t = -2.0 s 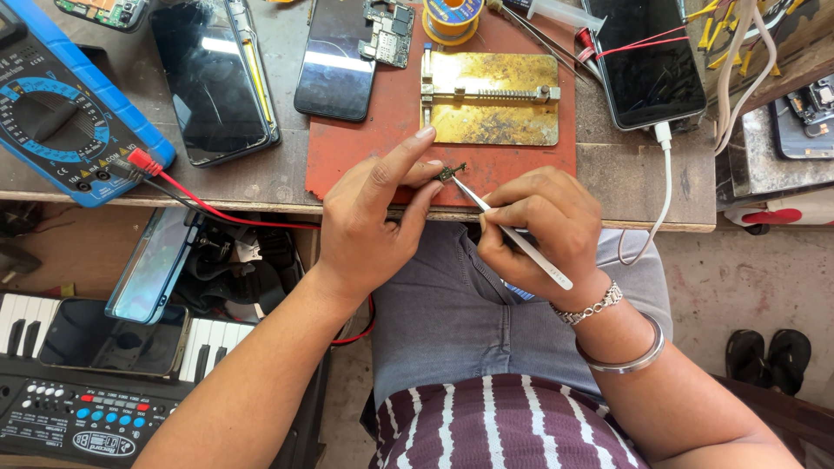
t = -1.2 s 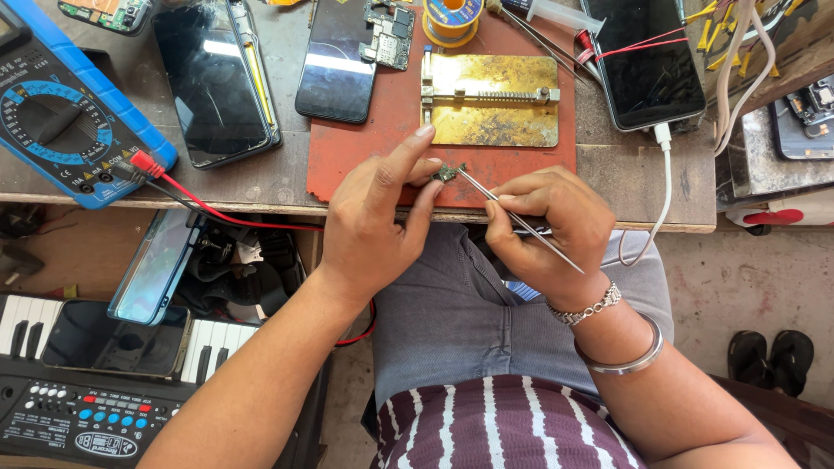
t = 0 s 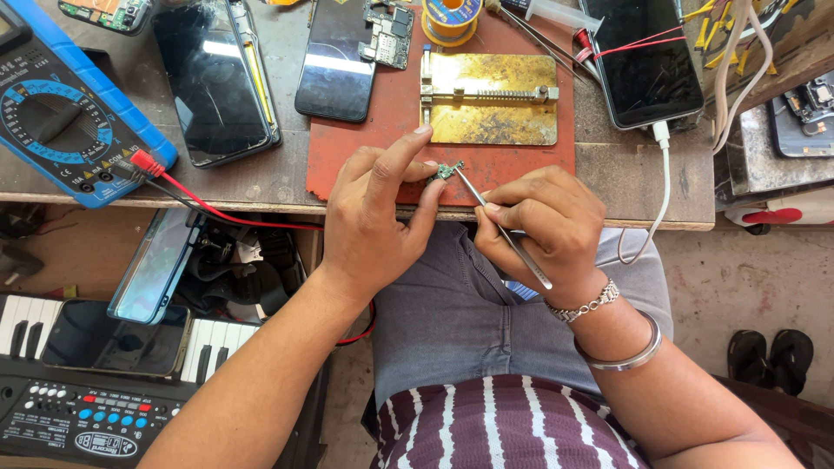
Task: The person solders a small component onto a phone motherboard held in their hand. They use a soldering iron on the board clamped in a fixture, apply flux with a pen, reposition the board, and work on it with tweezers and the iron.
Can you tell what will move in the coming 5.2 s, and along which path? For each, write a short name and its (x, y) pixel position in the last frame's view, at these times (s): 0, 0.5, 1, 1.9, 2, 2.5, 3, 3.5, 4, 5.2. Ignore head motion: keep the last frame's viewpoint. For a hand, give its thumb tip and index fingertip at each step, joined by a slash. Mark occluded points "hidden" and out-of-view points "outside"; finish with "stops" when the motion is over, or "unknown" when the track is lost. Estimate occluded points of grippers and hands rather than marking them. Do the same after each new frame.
silver tweezers: (503, 231) (503, 231) (508, 231) (508, 228) (506, 228) (506, 231) (513, 231) (500, 236) (496, 243) (520, 229)
left hand: (436, 182)/(422, 124) (437, 181)/(425, 127) (436, 182)/(425, 128) (438, 183)/(427, 129) (438, 183)/(429, 130) (438, 182)/(424, 133) (439, 183)/(425, 135) (440, 183)/(424, 137) (439, 182)/(423, 138) (440, 182)/(427, 146)
right hand: (481, 207)/(500, 217) (481, 210)/(499, 218) (485, 210)/(506, 218) (486, 205)/(504, 216) (487, 205)/(504, 215) (486, 211)/(505, 220) (492, 207)/(515, 217) (475, 212)/(497, 218) (478, 223)/(495, 228) (496, 203)/(519, 217)

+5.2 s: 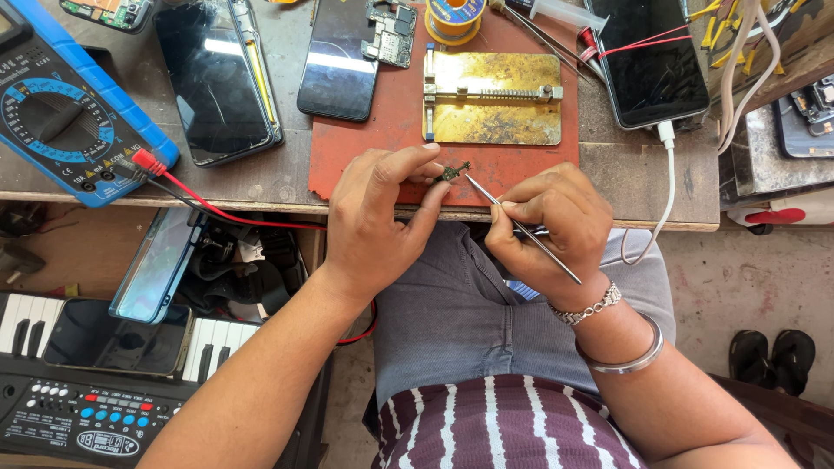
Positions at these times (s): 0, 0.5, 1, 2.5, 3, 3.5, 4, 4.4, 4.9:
silver tweezers: (523, 229) (537, 228) (535, 227) (536, 216) (555, 195) (570, 69) (508, 61) (528, 68) (528, 68)
left hand: (442, 182)/(430, 146) (441, 185)/(419, 144) (443, 190)/(434, 160) (425, 174)/(427, 156) (429, 178)/(431, 170) (429, 171)/(434, 166) (434, 172)/(437, 166) stops
right hand: (499, 203)/(521, 217) (513, 199)/(533, 205) (511, 200)/(531, 205) (509, 187)/(526, 185) (518, 176)/(544, 164) (569, 97)/(557, 53) (538, 52)/(519, 38) outside outside

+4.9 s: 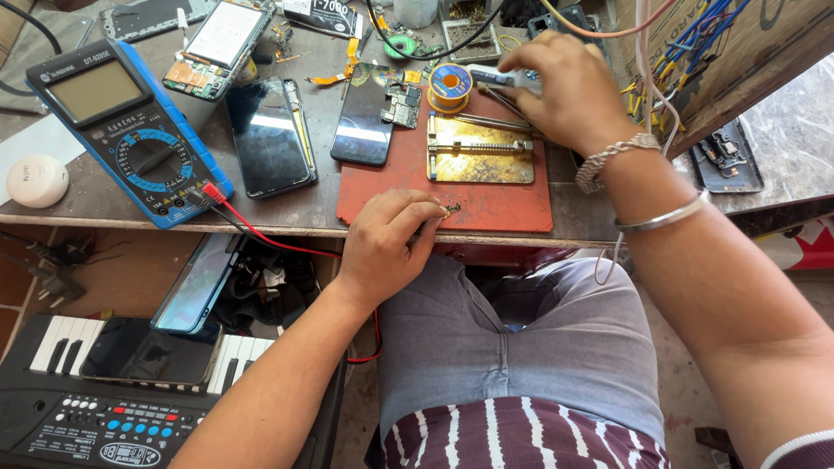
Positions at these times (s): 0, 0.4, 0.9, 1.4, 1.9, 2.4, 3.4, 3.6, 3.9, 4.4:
flux syringe with blue label: (515, 81) (565, 135) (538, 217) (530, 236) stops
right hand: (499, 85)/(492, 59) (575, 158)/(590, 138) (548, 241)/(565, 223) (539, 254)/(549, 240) stops

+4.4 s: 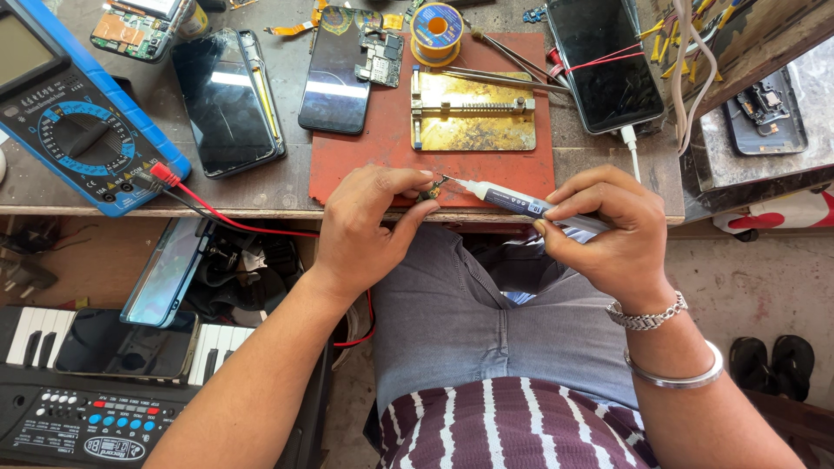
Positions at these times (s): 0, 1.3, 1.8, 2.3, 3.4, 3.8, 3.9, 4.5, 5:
small green circuit board: (431, 191) (432, 191) (433, 190) (433, 190) (413, 165) (419, 170) stops
flux syringe with blue label: (529, 206) (524, 210) (523, 211) (547, 184) (543, 60) (540, 47) (540, 45) (547, 60) (547, 60)
left hand: (433, 202)/(425, 177) (433, 202)/(426, 177) (434, 202)/(424, 177) (431, 201)/(423, 176) (401, 162)/(393, 131) (408, 163)/(382, 125) (409, 164)/(384, 125) (415, 167)/(401, 138) (411, 163)/(402, 130)
right hand: (543, 222)/(552, 212) (538, 224)/(549, 214) (537, 224)/(547, 215) (555, 205)/(575, 189) (529, 81)/(533, 60) (534, 67)/(543, 30) (525, 53)/(532, 21) outside (557, 57)/(556, 26)

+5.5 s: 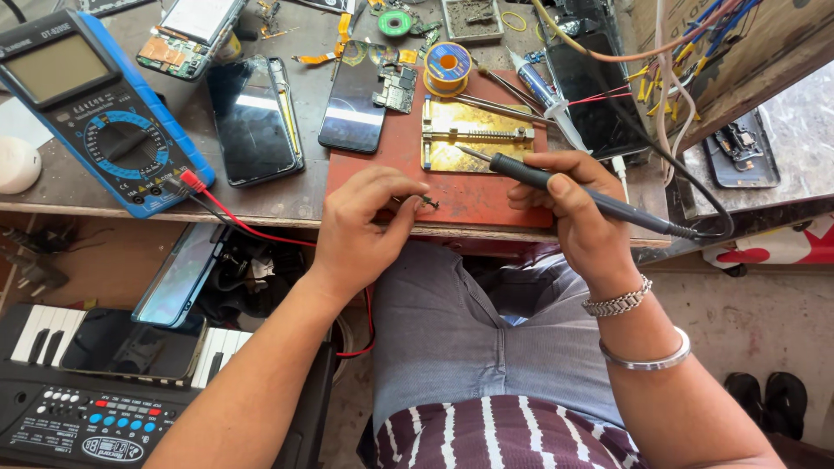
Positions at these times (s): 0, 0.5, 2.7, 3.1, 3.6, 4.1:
dark grey soldering iron: (567, 190) (567, 182) (492, 1) (493, 3) (555, 123) (545, 164)
left hand: (412, 199)/(419, 187) (409, 202)/(410, 196) (417, 200)/(410, 171) (416, 200)/(415, 181) (408, 200)/(409, 185) (411, 205)/(410, 198)
right hand: (558, 180)/(534, 161) (529, 179)/(522, 143) outside outside (524, 113)/(517, 90) (509, 133)/(519, 115)

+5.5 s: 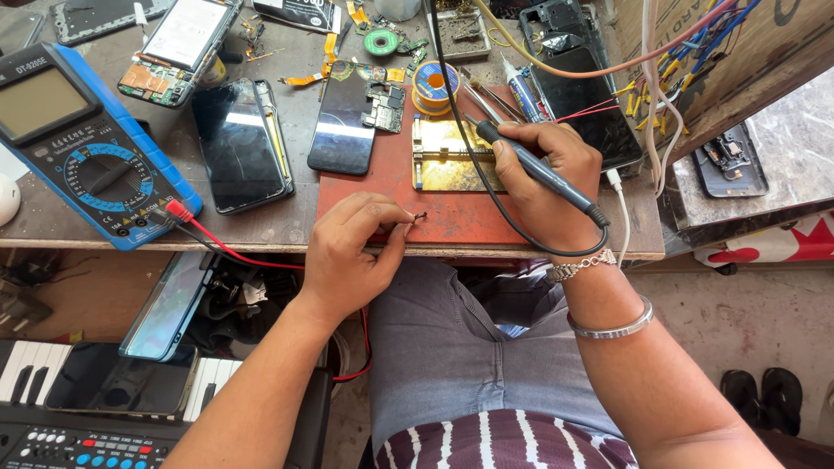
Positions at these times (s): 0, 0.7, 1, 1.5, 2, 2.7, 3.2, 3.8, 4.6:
dark grey soldering iron: (537, 171) (536, 169) (547, 181) (557, 246) (558, 247) (546, 264) stops
right hand: (499, 145)/(506, 128) (498, 145)/(505, 129) (510, 152)/(515, 130) (519, 225)/(509, 199) (515, 224)/(509, 197) (499, 246)/(501, 222) (495, 256)/(496, 230) stops

